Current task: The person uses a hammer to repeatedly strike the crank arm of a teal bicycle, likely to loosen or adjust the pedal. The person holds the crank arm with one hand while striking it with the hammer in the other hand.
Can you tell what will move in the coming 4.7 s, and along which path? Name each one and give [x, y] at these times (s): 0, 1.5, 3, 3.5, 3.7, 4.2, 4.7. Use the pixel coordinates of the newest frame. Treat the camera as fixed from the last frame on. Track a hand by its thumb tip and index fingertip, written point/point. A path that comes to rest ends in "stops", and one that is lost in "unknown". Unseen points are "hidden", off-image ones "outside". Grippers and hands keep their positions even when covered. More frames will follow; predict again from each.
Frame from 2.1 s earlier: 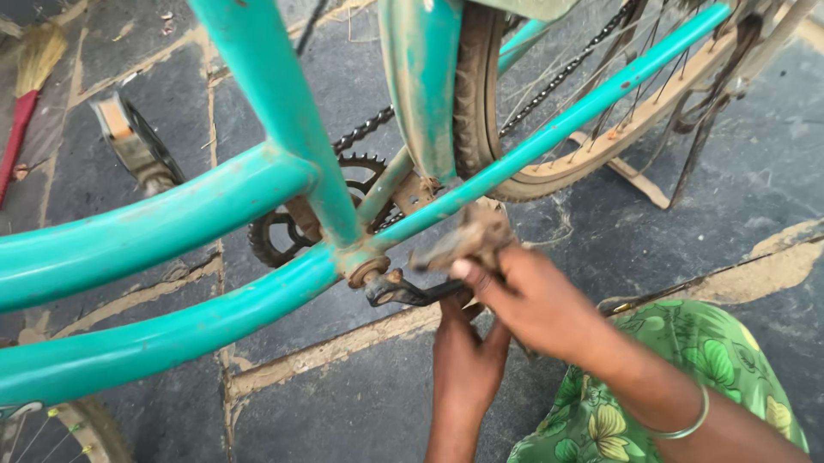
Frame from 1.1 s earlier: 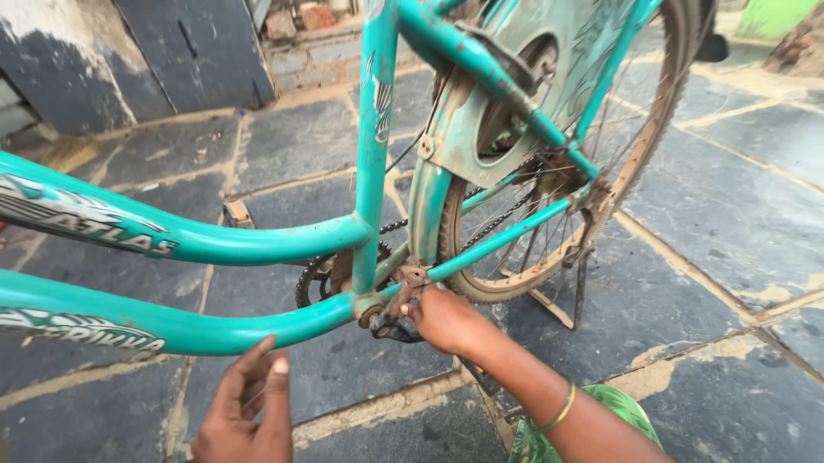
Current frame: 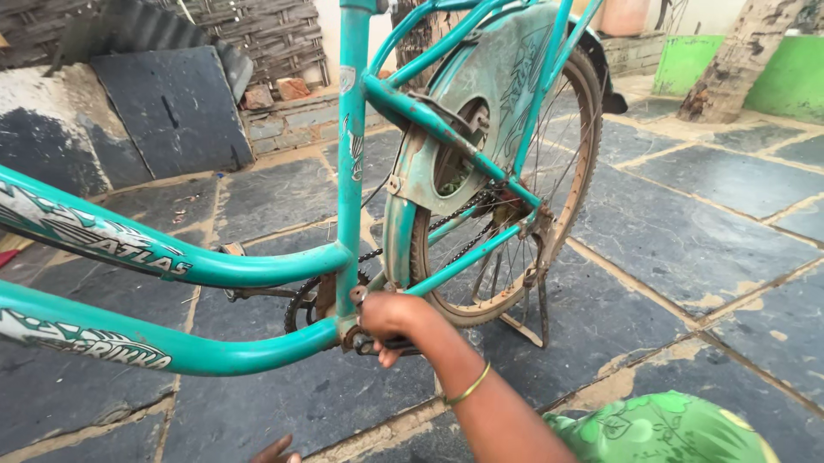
rusty metal hammer tool with black handle: [359, 304] [350, 336] outside outside outside outside [266, 418]
black crank arm with pedal: [386, 347] hidden [418, 291] [334, 354] [295, 379] [289, 427] [302, 439]
left hand: [306, 425]/[293, 413] [349, 366]/[338, 347] outside outside outside outside outside
right hand: [363, 319]/[373, 335] [366, 317]/[371, 335] [388, 317]/[393, 303] [328, 364]/[343, 337] [320, 371]/[309, 343] [327, 404]/[309, 379] outside/[251, 354]

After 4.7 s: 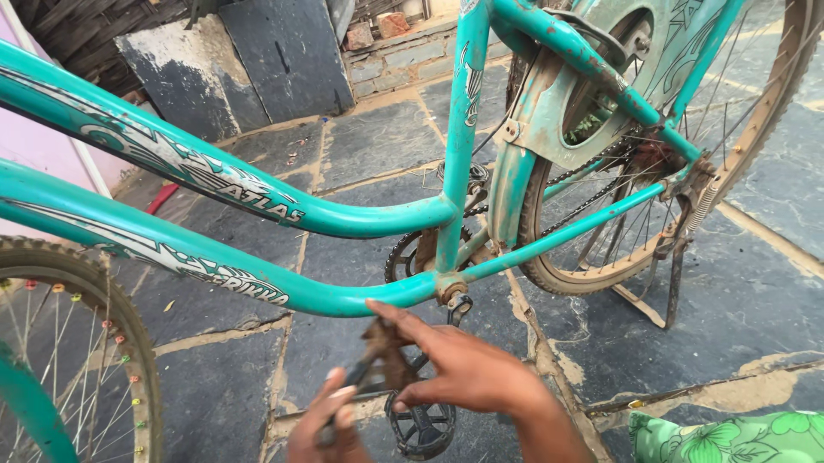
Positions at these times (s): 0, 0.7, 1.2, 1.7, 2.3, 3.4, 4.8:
rusty metal hammer tool with black handle: [379, 358] [437, 299] [426, 321] [417, 291] [466, 317] [377, 297] [172, 340]
bicycle front wheel with spoke beads: [58, 386] [58, 386] [58, 386] [58, 386] [58, 386] [58, 386] outside
left hand: [350, 411]/[349, 397] [463, 367]/[465, 353] [450, 370]/[459, 361] [450, 385]/[460, 379] [238, 315]/[188, 306] [270, 235]/[221, 243] outside
right hand: [399, 408]/[371, 297] [451, 325]/[423, 268] [465, 305]/[444, 274] [437, 311]/[409, 336] [480, 304]/[488, 319] [375, 317]/[383, 316] [196, 357]/[192, 330]

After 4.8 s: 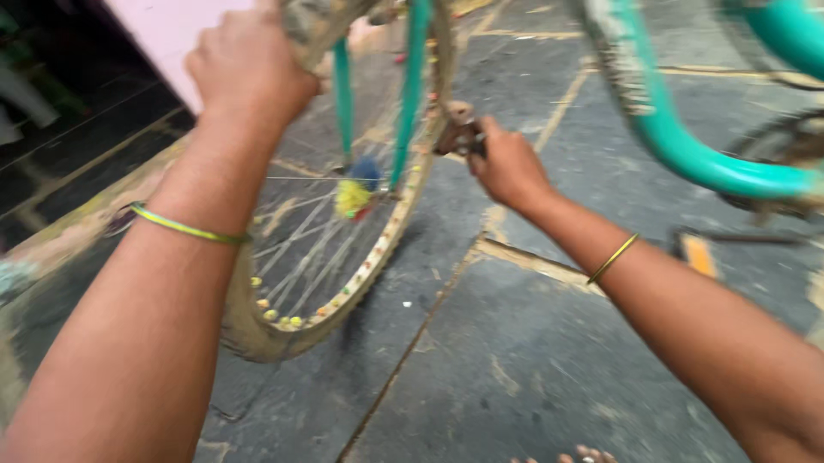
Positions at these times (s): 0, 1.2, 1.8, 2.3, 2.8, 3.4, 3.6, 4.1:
rusty metal hammer tool with black handle: [461, 131] hidden [468, 77] [571, 66] outside outside outside outside
bicycle front wheel with spoke beads: [350, 193] [373, 172] [344, 189] [326, 205] [380, 156] stops
left hand: [313, 77]/[275, 2] [364, 98]/outside [281, 98]/outside [287, 116]/[226, 13] unknown
right hand: [471, 157]/[479, 131] [450, 128]/[450, 108] [458, 103]/[459, 106] [609, 126]/[583, 114] outside outside outside outside

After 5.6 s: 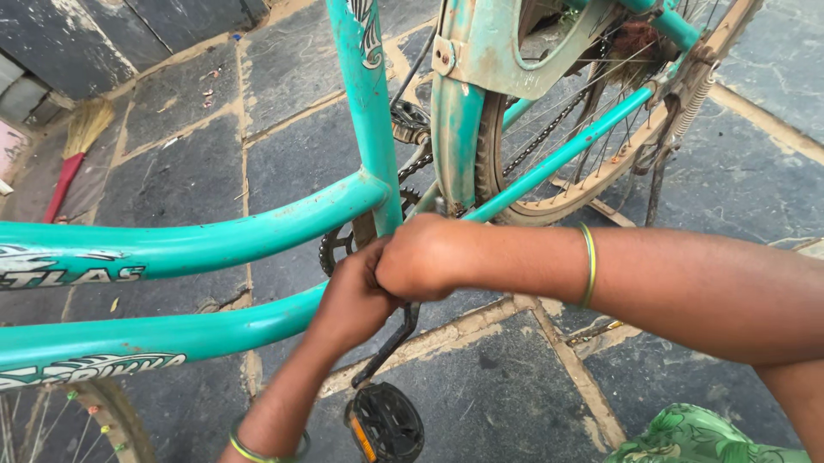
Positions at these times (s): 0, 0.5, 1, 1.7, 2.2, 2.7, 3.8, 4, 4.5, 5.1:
rusty metal hammer tool with black handle: hidden hidden hidden [389, 268] [417, 257] [393, 233] [411, 223] [431, 222] [428, 253] [405, 275]
black crank arm with pedal: [371, 379] [371, 379] [371, 379] [371, 379] [371, 379] [371, 379] [493, 297] [510, 271] [542, 292] [542, 292]
left hand: [414, 288]/[415, 243] [409, 284]/[407, 244] [422, 282]/[408, 241] [406, 287]/[416, 237] [427, 279]/[411, 221] [416, 261]/[373, 200] [485, 282]/[473, 274] [472, 264]/[496, 269] [501, 359]/[500, 340] [364, 279]/[349, 252]
right hand: [418, 283]/[419, 282] [424, 282]/[424, 280] [419, 277]/[424, 275] [416, 279]/[433, 254] [446, 245]/[453, 235] [446, 249]/[466, 235] [456, 261]/[486, 237] [459, 263]/[501, 240] [448, 288]/[474, 270] [389, 326]/[401, 336]

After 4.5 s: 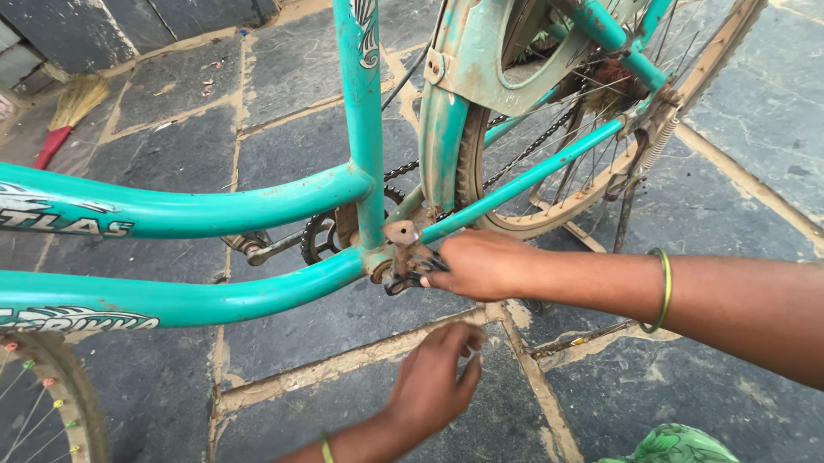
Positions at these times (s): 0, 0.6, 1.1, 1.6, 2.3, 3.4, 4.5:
rusty metal hammer tool with black handle: [409, 252] [385, 271] [411, 302] [394, 304] [373, 235] [405, 245] [398, 253]
left hand: [471, 360]/[472, 342] [345, 271]/[333, 243] [350, 306]/[348, 253] [359, 283]/[361, 258] [384, 247]/[377, 223] [401, 302]/[345, 242] [398, 303]/[343, 245]
right hand: [426, 286]/[452, 272] [366, 319]/[376, 330] [454, 306]/[457, 291] [426, 284]/[425, 258] [377, 282]/[407, 286] [414, 270]/[423, 260] [412, 287]/[435, 287]

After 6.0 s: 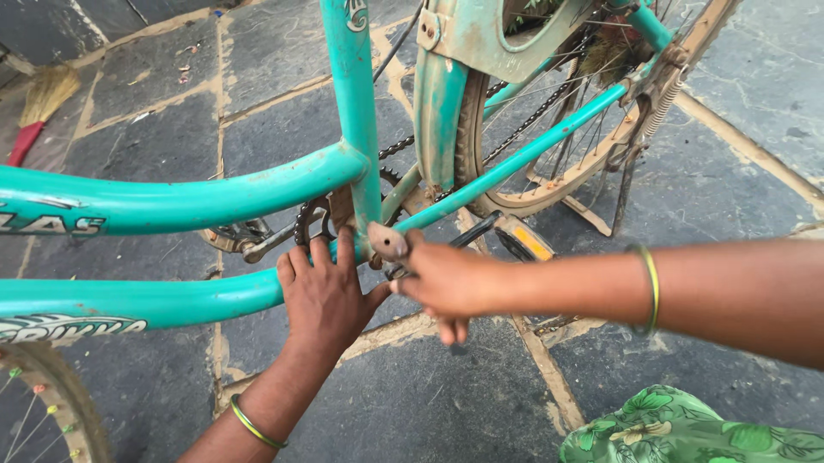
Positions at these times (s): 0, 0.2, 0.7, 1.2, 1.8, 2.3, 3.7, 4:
rusty metal hammer tool with black handle: [391, 247] [391, 249] [389, 239] [394, 247] [430, 232] [390, 228] [389, 246] [414, 239]
left hand: [396, 288]/[341, 227] [399, 290]/[342, 228] [402, 290]/[344, 230] [401, 293]/[346, 244] [397, 292]/[344, 241] [397, 289]/[344, 232] stops
right hand: [404, 282]/[403, 261] [406, 279]/[408, 251] [421, 263]/[429, 253] [429, 256]/[426, 245] [418, 262]/[423, 257] [411, 255]/[418, 251] [417, 259]/[422, 240] [416, 271]/[420, 257]

